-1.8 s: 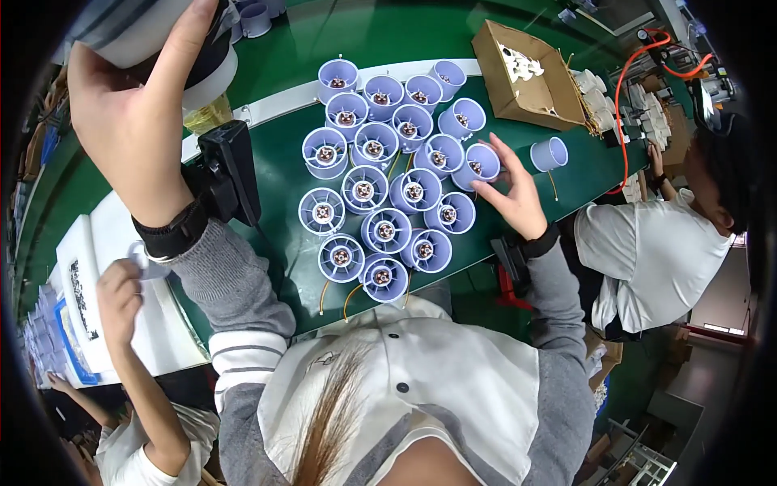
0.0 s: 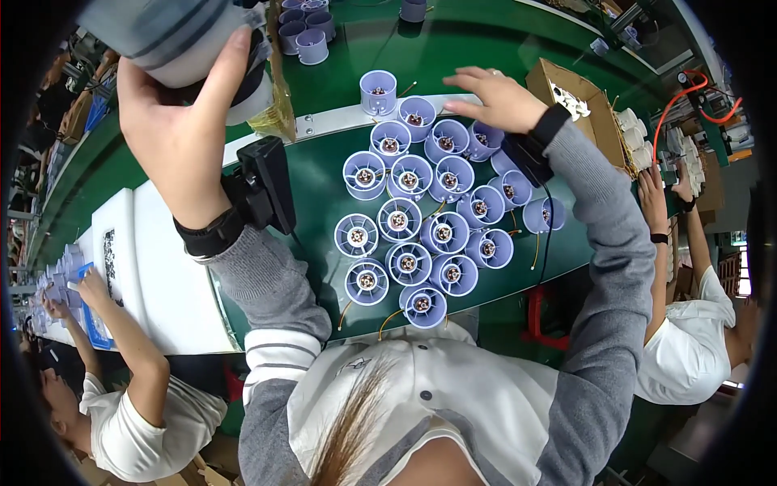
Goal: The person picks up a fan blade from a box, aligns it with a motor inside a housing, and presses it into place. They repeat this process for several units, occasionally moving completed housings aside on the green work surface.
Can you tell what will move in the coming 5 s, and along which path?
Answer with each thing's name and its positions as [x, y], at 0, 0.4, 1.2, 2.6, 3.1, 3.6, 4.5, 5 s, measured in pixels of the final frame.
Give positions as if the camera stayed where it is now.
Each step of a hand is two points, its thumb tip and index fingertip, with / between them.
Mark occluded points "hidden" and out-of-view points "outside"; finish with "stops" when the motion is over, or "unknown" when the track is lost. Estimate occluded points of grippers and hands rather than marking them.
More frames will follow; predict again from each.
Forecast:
translucent grey water bottle: [182, 43] [211, 48] [326, 136] [338, 155] [342, 159] [375, 143] [334, 162] [334, 164]
purple motor housing: [378, 92] [362, 98] [342, 177] stops
left hand: [227, 32]/[172, 27] [243, 25]/[183, 13] [344, 75]/[325, 1] [346, 90]/[340, 51] [353, 100]/[348, 58] [392, 72]/[399, 34] [346, 94]/[357, 66] [309, 73]/[344, 61]
right hand: [449, 110]/[449, 78] [370, 113]/[350, 85] [340, 151]/[299, 70] [354, 145]/[325, 92] [359, 150]/[332, 93] [389, 133]/[364, 62] [345, 148]/[315, 86] [345, 152]/[316, 89]

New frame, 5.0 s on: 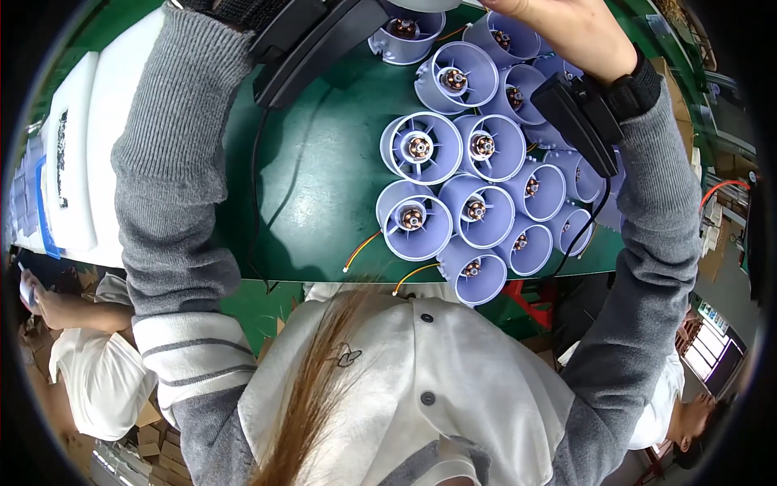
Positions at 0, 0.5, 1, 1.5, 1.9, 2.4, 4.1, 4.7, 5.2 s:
translucent grey water bottle: [425, 5] [544, 16] [543, 27] [547, 29] [550, 30] [560, 20] [613, 37] [583, 54] [582, 54]
right hand: outside [593, 30]/outside [631, 63]/outside unknown

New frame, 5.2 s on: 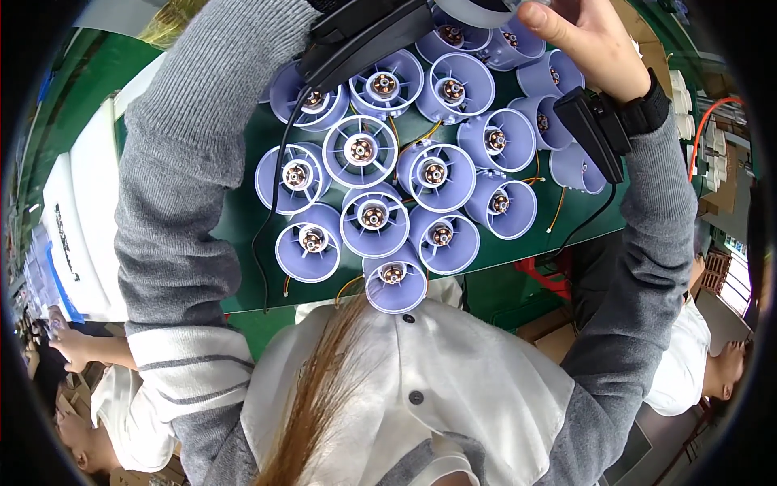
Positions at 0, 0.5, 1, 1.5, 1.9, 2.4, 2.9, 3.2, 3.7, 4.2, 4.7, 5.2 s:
translucent grey water bottle: [478, 11] [486, 4] [514, 8] outside outside outside [561, 4] [558, 17] [558, 11] outside outside [536, 7]
right hand: [508, 16]/outside [538, 12]/outside [577, 29]/outside unknown

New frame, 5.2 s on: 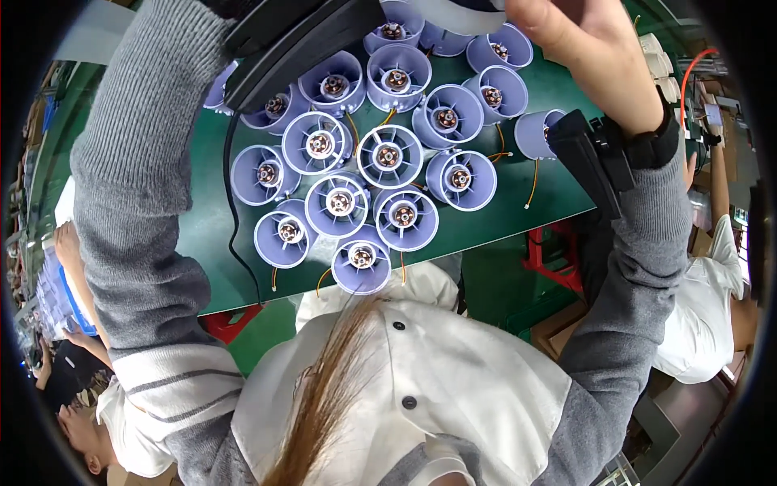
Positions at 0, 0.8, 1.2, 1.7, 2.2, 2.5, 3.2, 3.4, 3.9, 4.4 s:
translucent grey water bottle: [464, 15] [267, 87] [263, 91] [297, 82] [296, 87] [309, 85] [365, 63] stops

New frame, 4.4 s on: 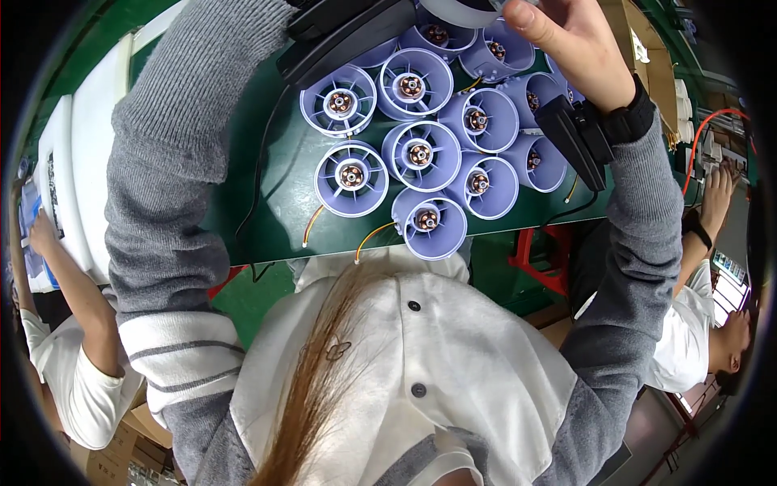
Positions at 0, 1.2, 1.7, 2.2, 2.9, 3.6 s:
translucent grey water bottle: [466, 12] [491, 14] [540, 18] [535, 11] [530, 19] [588, 31]
left hand: outside outside [645, 5]/outside unknown
right hand: [495, 11]/outside [523, 25]/outside [649, 98]/outside [628, 71]/outside [631, 82]/outside [619, 63]/outside

